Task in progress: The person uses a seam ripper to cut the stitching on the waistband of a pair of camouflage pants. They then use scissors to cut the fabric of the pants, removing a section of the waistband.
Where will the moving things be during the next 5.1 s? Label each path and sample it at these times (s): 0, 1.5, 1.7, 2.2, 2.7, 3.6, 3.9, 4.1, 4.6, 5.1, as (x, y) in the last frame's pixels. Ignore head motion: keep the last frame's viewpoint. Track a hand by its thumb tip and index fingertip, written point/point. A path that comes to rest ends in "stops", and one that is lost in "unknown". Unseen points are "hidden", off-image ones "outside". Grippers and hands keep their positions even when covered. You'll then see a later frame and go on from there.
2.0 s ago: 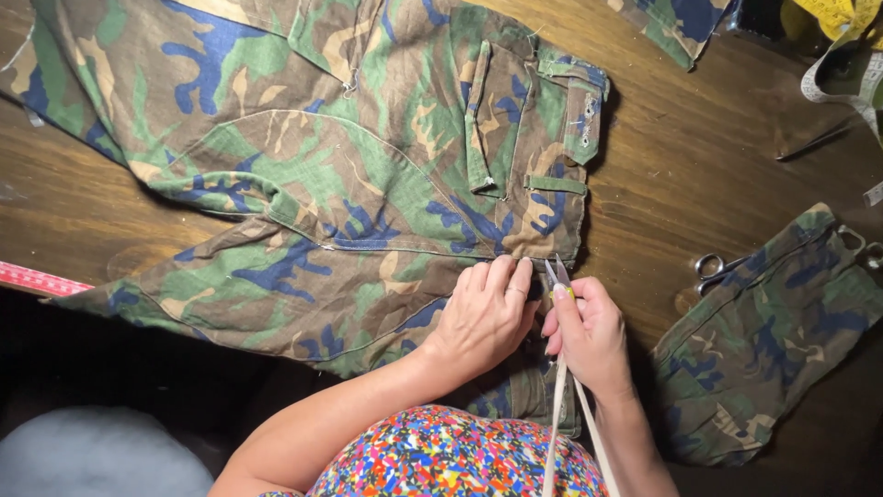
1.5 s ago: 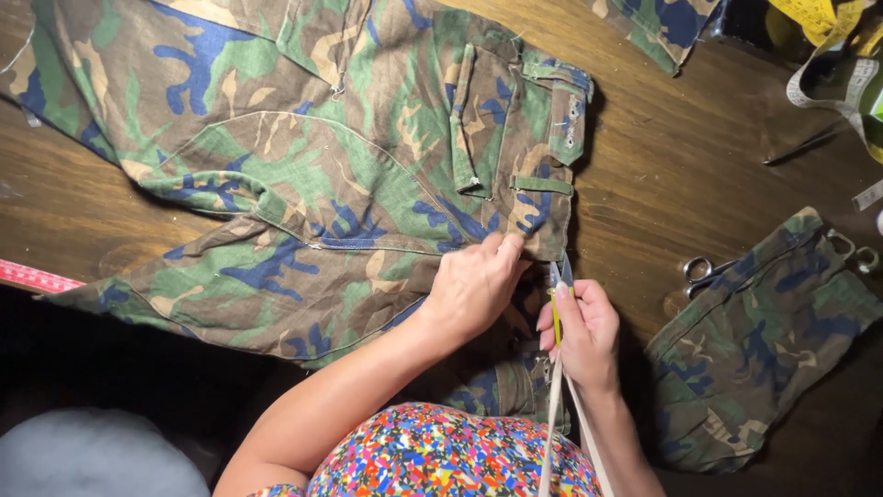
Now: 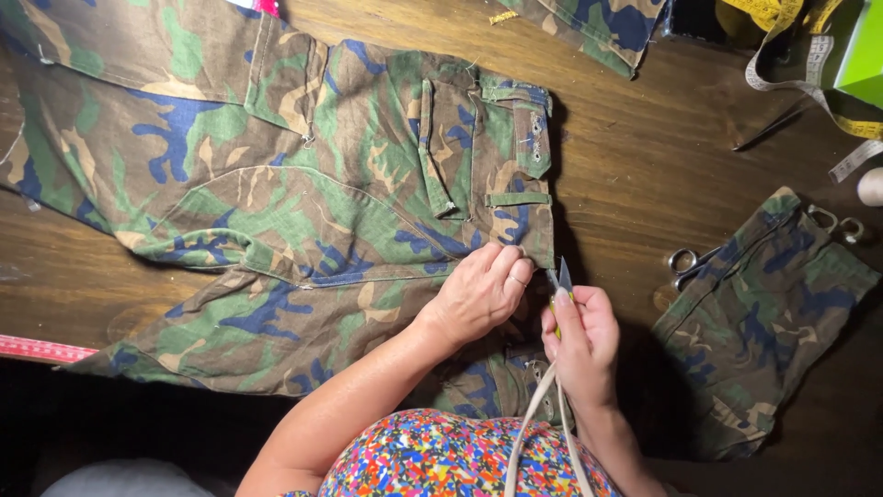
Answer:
camouflage cargo pants: (327, 235) (332, 241) (330, 242) (325, 248) (329, 238) (283, 256) (274, 256) (272, 248) (272, 256) (271, 256)
yellow-handled thread snips: (563, 293) (554, 285) (558, 286) (553, 269) (561, 275) (523, 327) (507, 293) (499, 305) (495, 308) (502, 298)
left hand: (520, 273)/(520, 269) (531, 332)/(512, 291) (534, 335)/(515, 293) (528, 331)/(520, 334) (587, 335)/(591, 320) (460, 303)/(474, 282) (451, 289)/(464, 275) (447, 282)/(450, 263) (456, 305)/(466, 281) (458, 303)/(466, 275)
right hand: (564, 293)/(558, 295) (542, 301)/(558, 276) (548, 299)/(561, 277) (552, 258)/(557, 266) (544, 276)/(543, 264) (508, 337)/(512, 316) (510, 276)/(502, 309) (493, 317)/(497, 306) (480, 315)/(498, 300) (485, 306)/(508, 295)

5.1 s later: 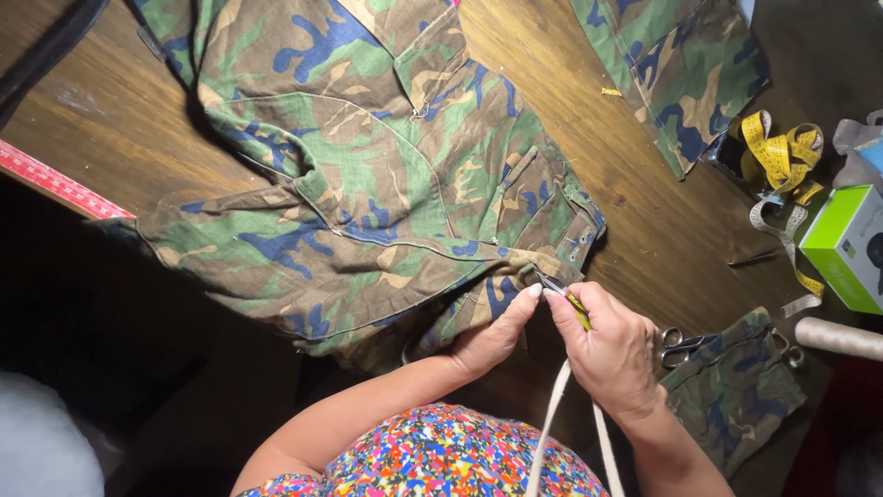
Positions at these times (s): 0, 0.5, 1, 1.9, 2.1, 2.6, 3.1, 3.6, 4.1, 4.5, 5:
left hand: (536, 287)/(540, 270) (545, 275)/(542, 284) (549, 275)/(550, 281) (546, 271)/(547, 289) (546, 272)/(548, 285) (553, 274)/(548, 301) (521, 259)/(530, 268) (528, 267)/(530, 270) (526, 266)/(530, 271) (532, 276)/(534, 284) (526, 275)/(530, 285)
right hand: (552, 300)/(570, 298) (560, 287)/(558, 315) (567, 281)/(566, 325) (561, 283)/(559, 316) (565, 279)/(566, 319) (559, 288)/(554, 311) (557, 279)/(553, 316) (560, 295)/(559, 306) (558, 287)/(555, 310) (553, 288)/(547, 306) (554, 284)/(549, 304)

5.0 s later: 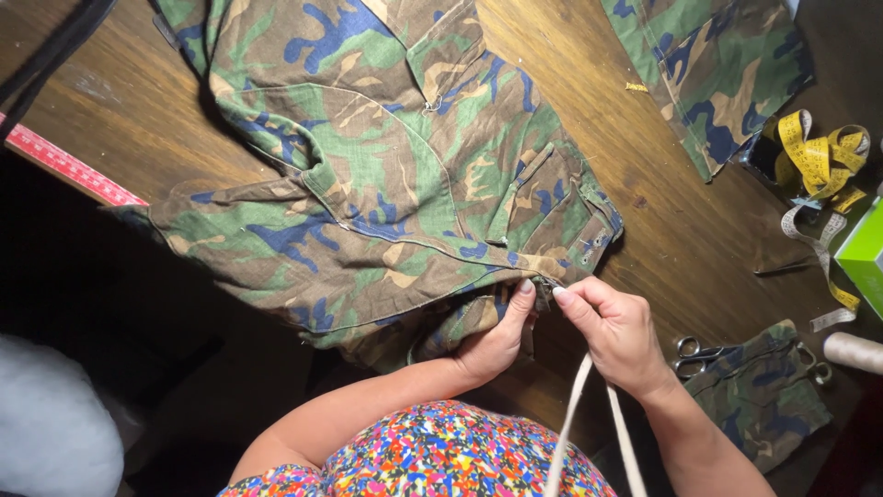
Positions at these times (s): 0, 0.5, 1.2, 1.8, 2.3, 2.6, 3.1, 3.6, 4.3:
yellow-handled thread snips: (567, 295) (568, 300) (569, 322) (567, 324) (566, 322) (566, 317) (562, 310) stops
left hand: (533, 277)/(538, 287) (536, 277)/(539, 309) (529, 296)/(538, 280) (530, 299)/(532, 274) (530, 299)/(532, 275) (528, 297)/(531, 273) (529, 292)/(532, 277) (538, 299)/(531, 282) (533, 294)/(525, 283)
right hand: (563, 288)/(557, 308) (563, 296)/(558, 316) (557, 328)/(561, 325) (556, 326)/(564, 326) (554, 322)/(562, 324) (551, 313)/(565, 321) (563, 299)/(558, 338) (556, 303)/(555, 332) (563, 298)/(557, 332)

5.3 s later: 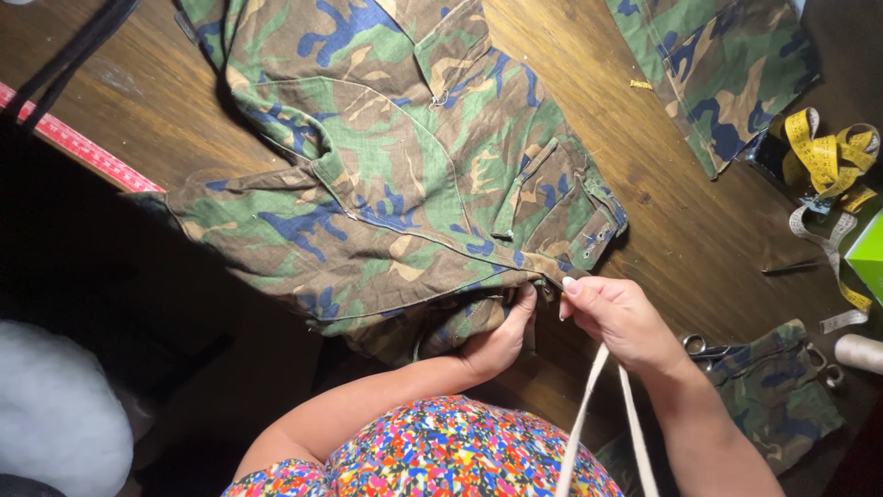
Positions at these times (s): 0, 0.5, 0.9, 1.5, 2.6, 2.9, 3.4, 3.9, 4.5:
camouflage cargo pants: (392, 175) (391, 175) (391, 173) (391, 172) (390, 173) (388, 171) (390, 172) (395, 174) (443, 230)
yellow-handled thread snips: (568, 291) (567, 299) (567, 298) (564, 294) (572, 301) (570, 298) (573, 299) (579, 307) (621, 299)
left hand: (532, 277)/(531, 276) (536, 281)/(533, 278) (533, 279)/(530, 280) (539, 280)/(537, 280) (536, 277)/(534, 293) (535, 287)/(535, 298) (528, 285)/(531, 314) (522, 317)/(562, 326) (550, 469)/(548, 412)
right hand: (565, 283)/(559, 315) (564, 289)/(557, 322) (561, 292)/(552, 307) (558, 284)/(552, 315) (564, 302)/(568, 306) (565, 298)/(569, 306) (570, 294)/(572, 313) (555, 310)/(547, 302) (594, 298)/(598, 297)

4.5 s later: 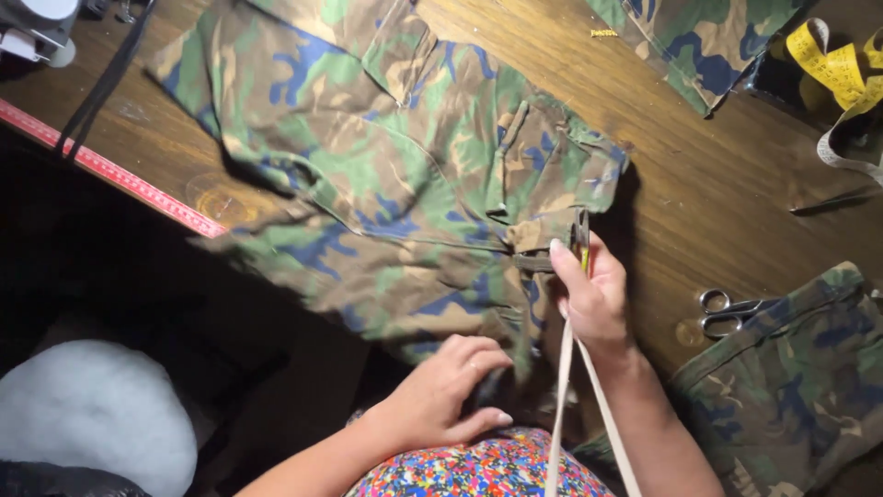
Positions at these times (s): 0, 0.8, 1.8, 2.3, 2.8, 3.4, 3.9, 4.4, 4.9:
camouflage cargo pants: (386, 191) (393, 175) (395, 165) (386, 157) (394, 148) (384, 155) (381, 163) (381, 168) (382, 158)
yellow-handled thread snips: (582, 244) (614, 317) (552, 292) (536, 279) (546, 299) (570, 293) (554, 294) (567, 279) (572, 265)
left hand: (509, 419)/(509, 363) (549, 255)/(555, 251) (557, 242)/(544, 244) (551, 249)/(548, 253) (582, 224)/(618, 227) (597, 247)/(600, 255) (609, 251)/(588, 248) (607, 251)/(597, 257) (609, 244)/(592, 242)
right hand: (554, 247)/(559, 246) (576, 302)/(614, 276) (540, 278)/(533, 276) (562, 275)/(512, 271) (568, 287)/(538, 283) (571, 281)/(552, 280) (558, 280)/(537, 286) (566, 263)/(543, 279) (570, 251)/(540, 271)

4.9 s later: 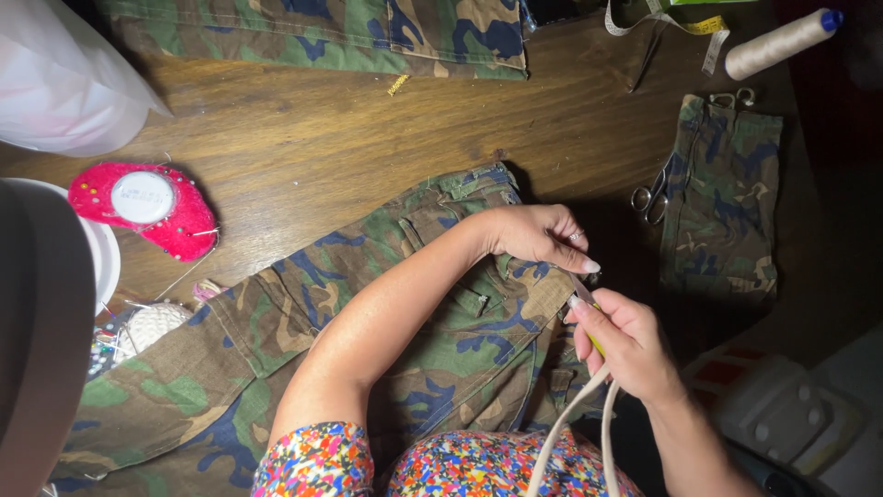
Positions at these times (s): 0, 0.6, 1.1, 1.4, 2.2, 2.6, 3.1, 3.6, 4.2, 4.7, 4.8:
camouflage cargo pants: (359, 378) (354, 376) (351, 374) (354, 370) (346, 370) (344, 367) (351, 361) (354, 359) stops
yellow-handled thread snips: (588, 312) (593, 306) (600, 303) (602, 300) (601, 304) (606, 295) (610, 292) (611, 286) (611, 286) (620, 287) (656, 269)
left hand: (595, 270)/(578, 276) (595, 263)/(577, 273) (593, 257)/(571, 271) (595, 254)/(570, 268) (577, 258)/(585, 260) (571, 251)/(576, 256) (562, 282)/(581, 265) (572, 275)/(590, 263) (575, 280)/(592, 268) (585, 272)/(592, 269) (575, 272)/(583, 267)
right hand: (576, 303)/(569, 335) (584, 296)/(580, 329) (593, 290)/(593, 327) (590, 287)/(593, 332) (593, 293)/(596, 332) (598, 281)/(596, 325) (605, 281)/(601, 314) (604, 273)/(602, 312) (609, 277)/(606, 305) (620, 285)/(613, 308) (659, 274)/(644, 279)

